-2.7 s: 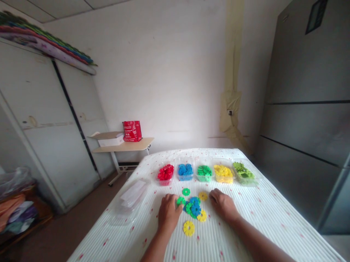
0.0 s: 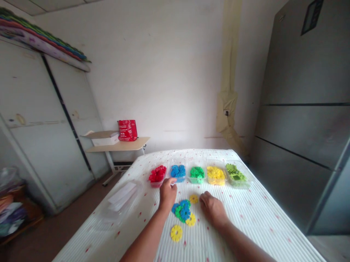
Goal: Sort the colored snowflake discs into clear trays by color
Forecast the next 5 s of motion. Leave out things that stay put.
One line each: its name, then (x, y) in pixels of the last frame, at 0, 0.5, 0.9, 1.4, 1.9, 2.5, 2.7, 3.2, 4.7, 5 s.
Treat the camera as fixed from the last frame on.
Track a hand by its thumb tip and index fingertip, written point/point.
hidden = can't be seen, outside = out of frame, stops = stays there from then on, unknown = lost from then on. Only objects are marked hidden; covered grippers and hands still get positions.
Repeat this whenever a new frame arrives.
yellow snowflake disc: (194, 199) (194, 199) (194, 199) (195, 199) (198, 211) (194, 217) (193, 213) (211, 174) hidden hidden
yellow snowflake disc: (190, 220) (190, 220) (190, 220) (190, 220) (190, 220) (189, 221) (190, 214) (209, 173) hidden hidden
yellow snowflake disc: (176, 233) (176, 233) (176, 233) (176, 233) (176, 233) (176, 233) (176, 233) (176, 233) (178, 232) (184, 224)
left hand: (173, 186)/(176, 181) (160, 210)/(165, 208) (160, 210)/(165, 207) (160, 210)/(165, 208) (160, 210)/(165, 208) (160, 210)/(165, 208) (160, 210)/(165, 208) (160, 210)/(165, 208) (172, 236)/(175, 230) (177, 226)/(180, 224)
right hand: (204, 201)/(202, 204) (203, 200)/(202, 205) (198, 198)/(196, 189) (196, 201)/(197, 199) (201, 216)/(196, 213) (197, 223)/(192, 217) (197, 219)/(197, 215) (209, 179)/(210, 175) (213, 199)/(211, 204) (198, 211)/(197, 212)

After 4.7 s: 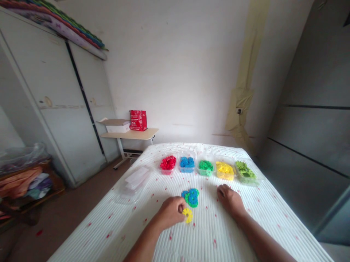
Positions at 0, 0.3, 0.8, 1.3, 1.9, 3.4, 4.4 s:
yellow snowflake disc: (188, 215) (194, 208) (208, 193) hidden hidden hidden hidden
left hand: (182, 217)/(185, 213) (187, 209)/(190, 208) (188, 206)/(192, 205) (180, 201)/(185, 198) (184, 206)/(189, 197) (170, 197)/(178, 196) (175, 197)/(181, 194)
right hand: (221, 192)/(219, 196) (208, 199)/(206, 200) (211, 191)/(214, 194) (212, 185)/(210, 183) (200, 205)/(196, 198) (199, 198)/(195, 194) (207, 193)/(207, 196)

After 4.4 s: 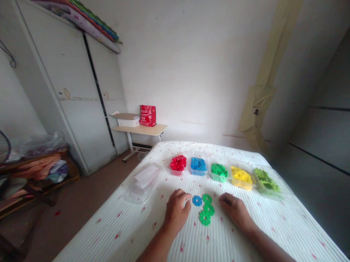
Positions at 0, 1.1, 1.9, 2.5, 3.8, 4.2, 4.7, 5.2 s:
blue snowflake disc: (197, 200) (197, 200) (197, 200) (197, 200) (197, 200) (197, 200) (197, 201) (198, 163)
green snowflake disc: (207, 199) (207, 198) (209, 209) (212, 200) hidden hidden hidden hidden
green snowflake disc: (208, 210) (208, 210) (211, 214) (212, 202) hidden hidden hidden hidden
green snowflake disc: (205, 218) (205, 218) (205, 218) (205, 218) (204, 223) (224, 172) hidden hidden
left hand: (186, 203)/(193, 200) (204, 201)/(206, 196) (206, 212)/(209, 215) (210, 200)/(212, 198) (183, 190)/(186, 190) (183, 190)/(186, 190) (196, 208)/(195, 200) (196, 166)/(196, 163)
right hand: (222, 202)/(221, 206) (229, 213)/(226, 215) (229, 213)/(226, 215) (230, 214)/(225, 215) (204, 229)/(205, 226) (217, 181)/(216, 179) (233, 207)/(229, 211) (232, 207)/(229, 212)

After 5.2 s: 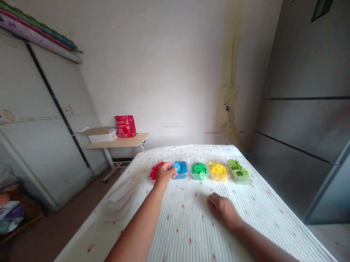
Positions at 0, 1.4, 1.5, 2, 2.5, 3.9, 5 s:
clear tray of red discs: (156, 171) (156, 171) (156, 171) (156, 183) (172, 227) stops
clear lid with label: (122, 193) (122, 193) (122, 193) (122, 193) (122, 193) (128, 184) (175, 220)
left hand: (175, 170)/(175, 168) (160, 203)/(160, 190) (158, 197)/(155, 183) (158, 200)/(161, 194) outside/(170, 246) (122, 189)/(127, 182) (158, 227)/(159, 216)
right hand: (212, 202)/(211, 207) (210, 203)/(210, 209) (210, 203)/(210, 209) (210, 203)/(210, 209) (210, 204)/(209, 209) (207, 200)/(202, 199) (186, 195)/(181, 194)

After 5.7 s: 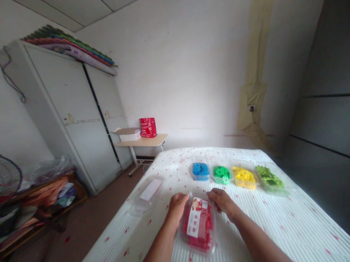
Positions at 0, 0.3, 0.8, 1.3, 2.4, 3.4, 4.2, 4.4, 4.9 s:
clear tray of red discs: (199, 226) (198, 226) (199, 228) (198, 227) outside (324, 249) stops
clear lid with label: (198, 221) (198, 220) (198, 222) (197, 221) (336, 256) (326, 243) stops
clear tray of blue discs: (201, 171) (201, 171) (201, 171) (201, 171) (201, 171) (189, 209) (185, 225) stops
left hand: (190, 195)/(184, 203) (190, 195)/(185, 202) (189, 196)/(186, 203) (189, 196)/(186, 204) (191, 200)/(191, 200) (184, 227)/(189, 227) (153, 201)/(153, 191) (151, 199)/(154, 190) (148, 197)/(154, 186)
right hand: (206, 193)/(212, 200) (206, 193)/(212, 200) (205, 194)/(211, 200) (206, 194)/(210, 200) (316, 217)/(313, 220) (219, 240)/(220, 249) (219, 237)/(220, 248) stops

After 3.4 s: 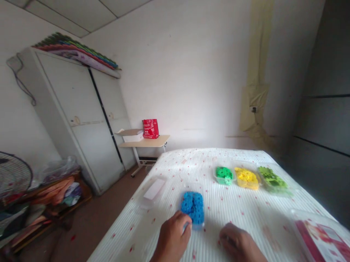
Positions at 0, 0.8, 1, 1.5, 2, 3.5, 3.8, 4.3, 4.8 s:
clear tray of blue discs: (192, 208) (189, 223) stops
clear lid with label: (154, 189) (154, 189) (154, 188) (155, 188) (166, 191) (188, 217) stops
left hand: (187, 225)/(193, 226) (157, 200)/(157, 191) (156, 198)/(158, 189) (152, 196)/(158, 186) (151, 189)/(152, 184) (180, 193)/(179, 199) stops
right hand: (222, 239)/(223, 248) (222, 235)/(223, 246) (222, 235)/(223, 246) (221, 235)/(223, 246) (219, 219)/(215, 216) (197, 192)/(198, 197) stops

